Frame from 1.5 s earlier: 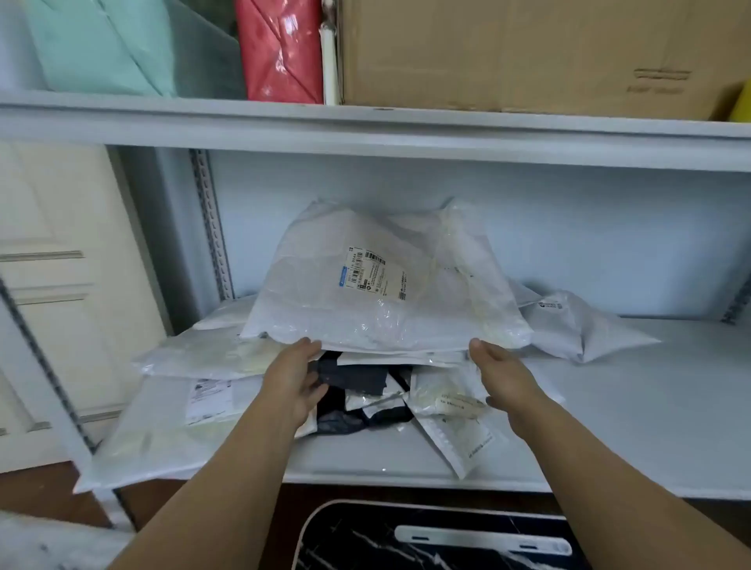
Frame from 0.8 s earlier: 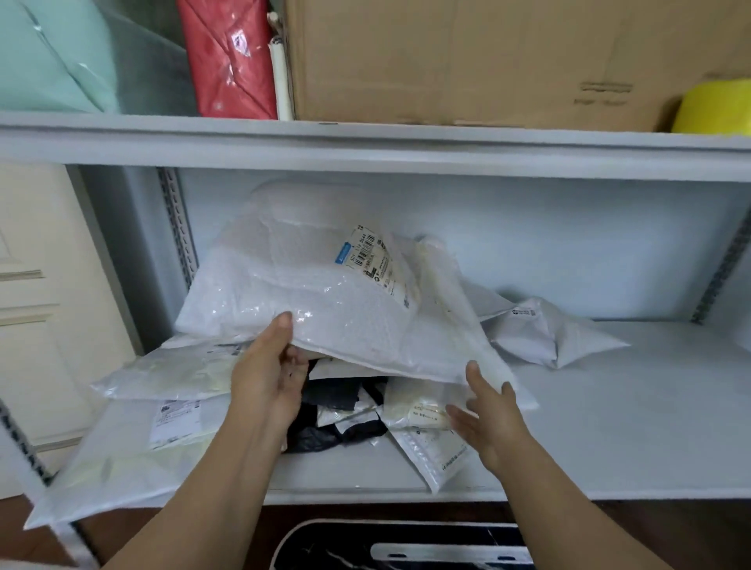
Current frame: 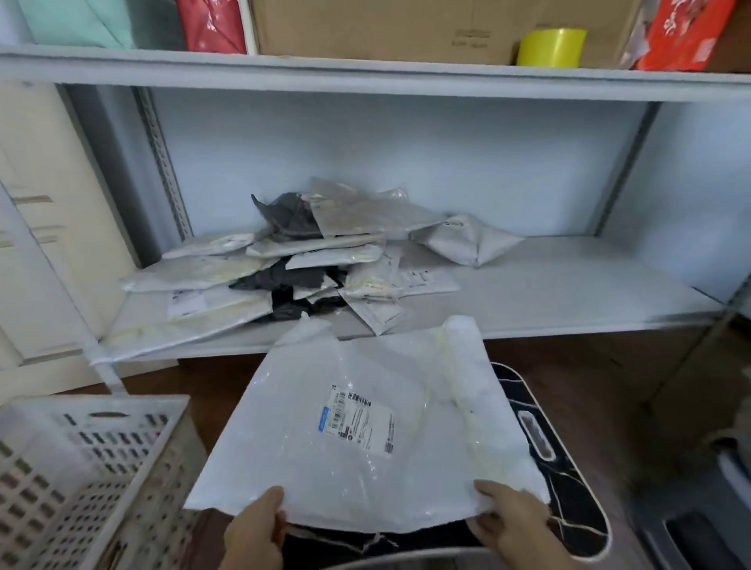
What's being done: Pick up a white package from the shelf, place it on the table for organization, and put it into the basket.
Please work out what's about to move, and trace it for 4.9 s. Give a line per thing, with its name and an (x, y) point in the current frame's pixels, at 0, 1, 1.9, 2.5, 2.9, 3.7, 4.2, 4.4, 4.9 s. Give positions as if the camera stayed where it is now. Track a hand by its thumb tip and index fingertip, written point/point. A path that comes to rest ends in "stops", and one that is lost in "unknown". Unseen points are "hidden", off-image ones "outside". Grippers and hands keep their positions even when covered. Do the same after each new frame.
large white padded mailer with blue-marked label: (373, 429) (382, 443) (383, 458) (386, 457) (383, 454) (380, 455) (386, 459) (383, 455) (385, 469)
left hand: (287, 490)/(282, 489) (282, 369)/(271, 376) (354, 432)/(343, 404) (351, 450)/(341, 424) (351, 447)/(341, 429) (351, 450)/(341, 433) (353, 447)/(344, 426) (354, 438)/(345, 409) (366, 523)/(357, 501)
right hand: (467, 492)/(493, 489) (444, 372)/(482, 358) (359, 433)/(375, 404) (360, 448)/(378, 424) (356, 440)/(369, 405) (377, 423)/(385, 392) (418, 438)/(431, 406) (417, 439)/(430, 407) (372, 526)/(386, 499)

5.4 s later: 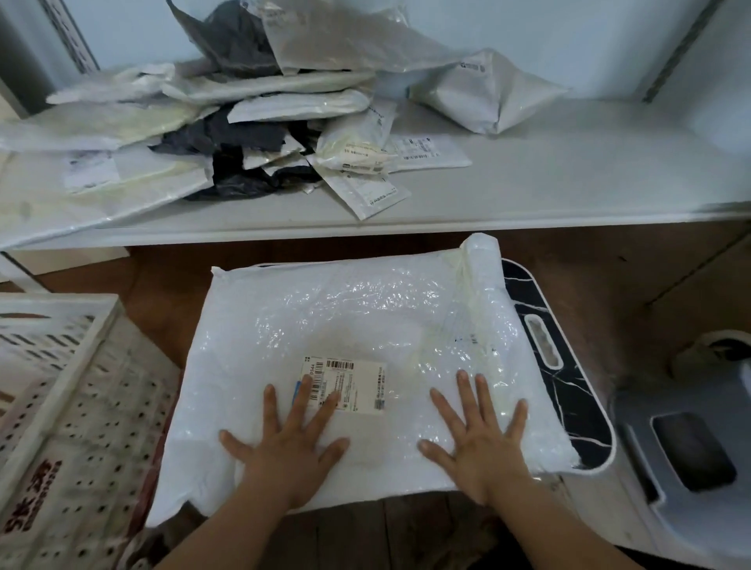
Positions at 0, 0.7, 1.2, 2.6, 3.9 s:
large white padded mailer with blue-marked label: (364, 378) (366, 363) (368, 351) (370, 382) (358, 381)
left hand: (348, 437)/(336, 388) (366, 314)/(351, 278) (374, 307)/(361, 284) (290, 373)/(250, 344) (347, 342)/(320, 287)
right hand: (423, 438)/(437, 391) (372, 308)/(386, 273) (380, 304)/(391, 277) (328, 441)/(363, 400) (375, 333)/(405, 300)

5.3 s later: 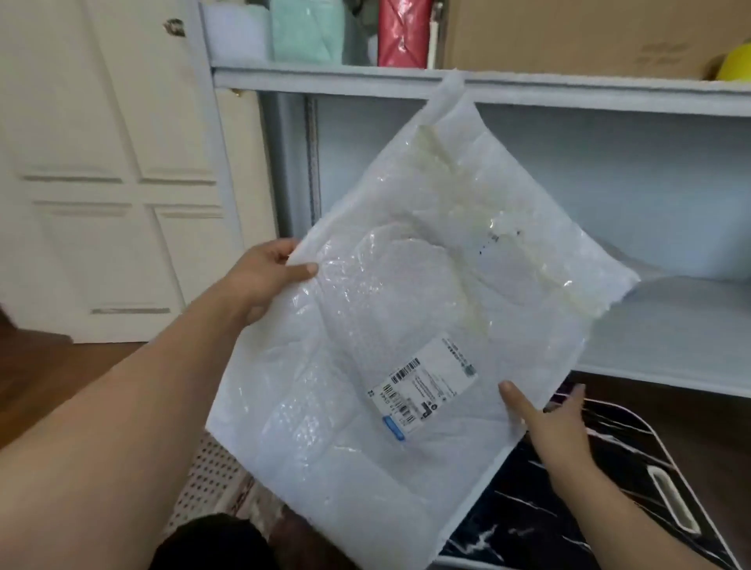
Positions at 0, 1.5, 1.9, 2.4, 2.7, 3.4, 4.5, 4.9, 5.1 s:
large white padded mailer with blue-marked label: (405, 335) (204, 455) (202, 476) (185, 493) (174, 496) (224, 413) stops
flat white bubble mailer with yellowish tape: (329, 294) (329, 294) (329, 294) (329, 294) (329, 294) (329, 294) (366, 257) (479, 282) (539, 375)
left hand: (316, 273)/(319, 258) (178, 473)/(140, 471) (204, 456)/(193, 437) (278, 497)/(268, 449) (258, 480)/(263, 450) (347, 315)/(344, 303) (393, 201)/(397, 176) (437, 235)/(457, 212) (450, 357)/(467, 351)
right hand: (500, 382)/(577, 378) (234, 470)/(241, 460) (265, 441)/(263, 417) (266, 439)/(275, 433) (249, 417)/(255, 409) (411, 337)/(416, 331) (449, 336)/(485, 317) (650, 302)/(634, 330) (722, 355)/(639, 373)

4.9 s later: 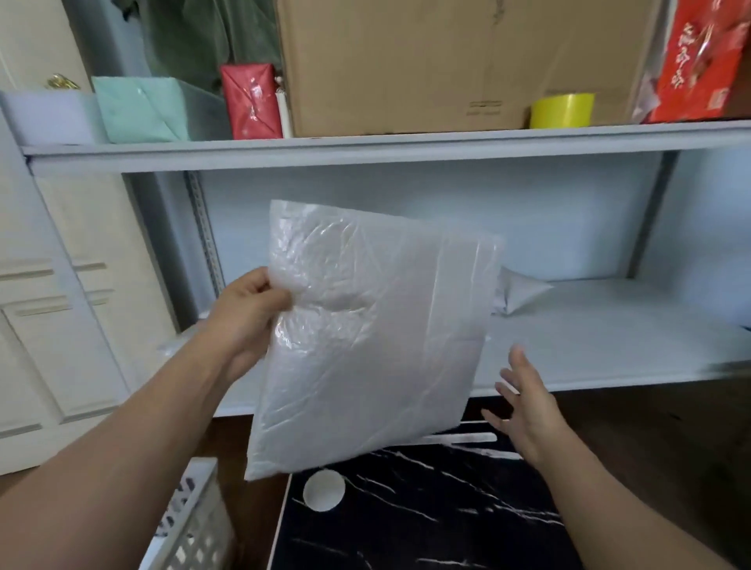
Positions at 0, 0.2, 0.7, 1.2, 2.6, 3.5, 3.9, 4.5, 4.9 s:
flat white bubble mailer with yellowish tape: (370, 335) (444, 420) outside (398, 565) (401, 551) (404, 538) stops
left hand: (291, 309)/(306, 282) (328, 440)/(341, 432) (310, 562)/(321, 555) (394, 530)/(379, 493) (379, 496)/(367, 464) (398, 504)/(392, 473) (403, 517)/(394, 488) (403, 514)/(394, 483) (401, 517)/(394, 476)
right hand: (507, 337)/(513, 358) (581, 372)/(526, 399) outside/(520, 568) (395, 524)/(410, 492) (406, 530)/(436, 464) (415, 511)/(425, 481) (414, 532)/(427, 508) (416, 478)/(437, 449) outside/(468, 542)

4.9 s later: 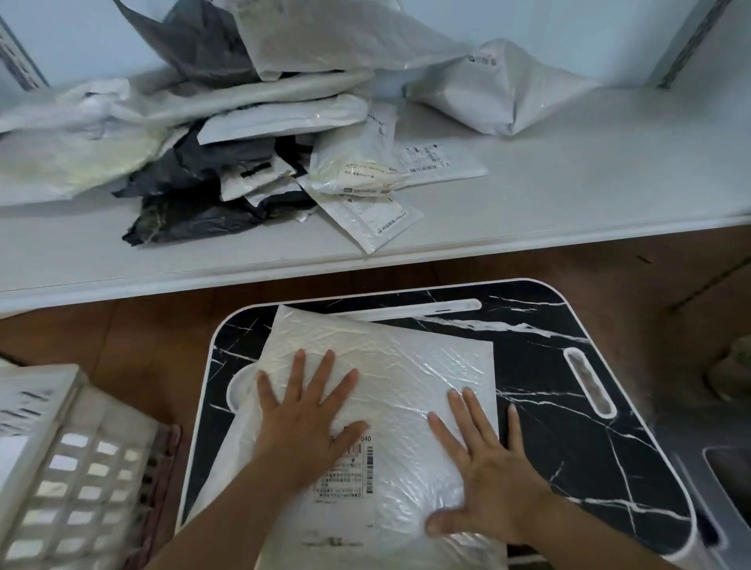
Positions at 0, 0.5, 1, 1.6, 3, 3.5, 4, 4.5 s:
flat white bubble mailer with yellowish tape: (364, 447) (362, 487) outside outside outside outside stops
left hand: (362, 420)/(352, 368) (276, 418)/(222, 404) (40, 383)/(38, 363) outside (84, 557)/(38, 495) outside (214, 180)/(199, 149) (283, 64)/(262, 38)
right hand: (416, 512)/(442, 428) (420, 461)/(493, 389) (318, 447)/(332, 413) outside outside/(6, 489) (42, 462)/(96, 426) (338, 197)/(369, 201) (360, 107)/(346, 72)

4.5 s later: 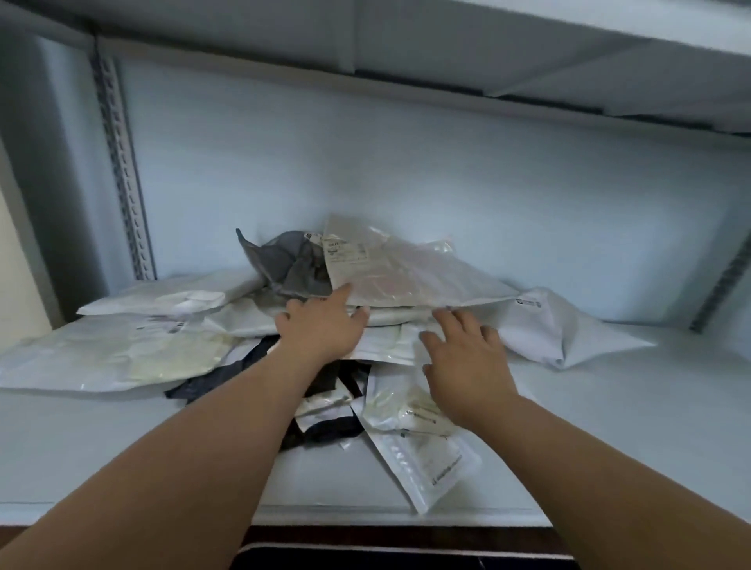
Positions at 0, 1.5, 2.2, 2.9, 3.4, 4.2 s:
translucent white mailer with yellow-marked label: (405, 270) outside outside outside outside outside
left hand: (363, 306)/(348, 279) outside outside outside outside outside
right hand: (430, 354)/(419, 319) outside outside outside outside outside

